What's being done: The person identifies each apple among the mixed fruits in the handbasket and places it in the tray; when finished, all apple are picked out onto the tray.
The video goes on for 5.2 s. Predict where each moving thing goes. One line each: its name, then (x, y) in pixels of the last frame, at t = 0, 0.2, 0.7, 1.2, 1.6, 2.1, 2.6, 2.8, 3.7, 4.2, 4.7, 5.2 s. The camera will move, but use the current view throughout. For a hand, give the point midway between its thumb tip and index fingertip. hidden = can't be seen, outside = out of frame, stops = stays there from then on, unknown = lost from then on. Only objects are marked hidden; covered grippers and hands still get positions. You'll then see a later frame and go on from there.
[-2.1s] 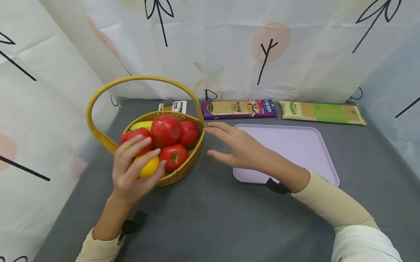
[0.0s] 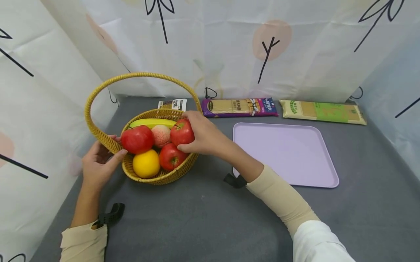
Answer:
red apple: (184, 133) (185, 134) (186, 136) (196, 141) (229, 123) (246, 125) stops
right hand: (177, 132) (181, 133) (183, 134) (193, 142) (226, 122) (243, 122) (242, 123) (239, 122) (155, 139) (130, 137) stops

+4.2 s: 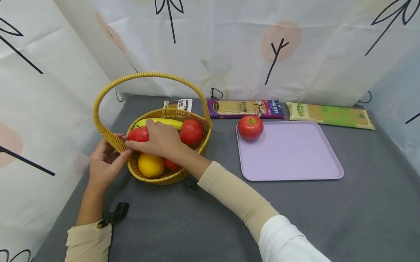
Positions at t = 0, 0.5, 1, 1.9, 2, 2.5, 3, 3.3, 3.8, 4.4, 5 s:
red apple: (142, 139) (143, 139) (143, 139) (180, 138) (188, 135) (248, 105) (279, 109) (276, 126) stops
right hand: (137, 136) (137, 137) (136, 137) (174, 139) (183, 136) (245, 103) (277, 106) (275, 121) (278, 117) (256, 115) (190, 136)

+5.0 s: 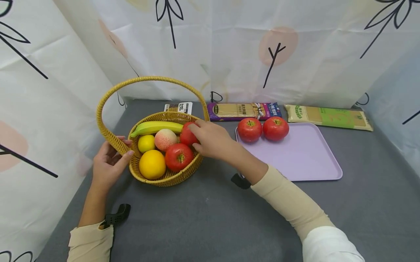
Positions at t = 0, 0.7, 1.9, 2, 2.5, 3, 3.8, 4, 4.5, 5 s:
red apple: (191, 135) (189, 135) (179, 134) (181, 135) (205, 131) (241, 120) (303, 110) (308, 114) (301, 126) (301, 127)
right hand: (190, 138) (184, 137) (178, 133) (180, 134) (205, 132) (242, 121) (305, 107) (311, 111) (305, 123) (305, 124)

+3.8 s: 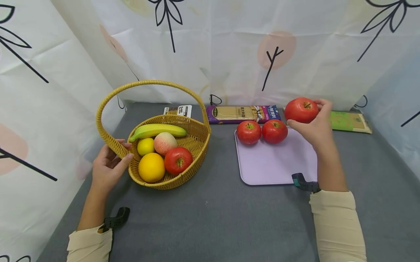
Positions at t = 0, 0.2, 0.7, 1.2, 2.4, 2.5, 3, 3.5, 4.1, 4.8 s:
red apple: (301, 112) (307, 116) (300, 128) stops
red apple: (178, 161) (178, 161) (178, 161) (178, 161) (178, 161) (178, 161) (178, 161) (178, 159) (173, 148) (183, 143)
right hand: (303, 109) (309, 113) (304, 125) (304, 126) (179, 152) (177, 153) (173, 156) (172, 154) (170, 138) (182, 132)

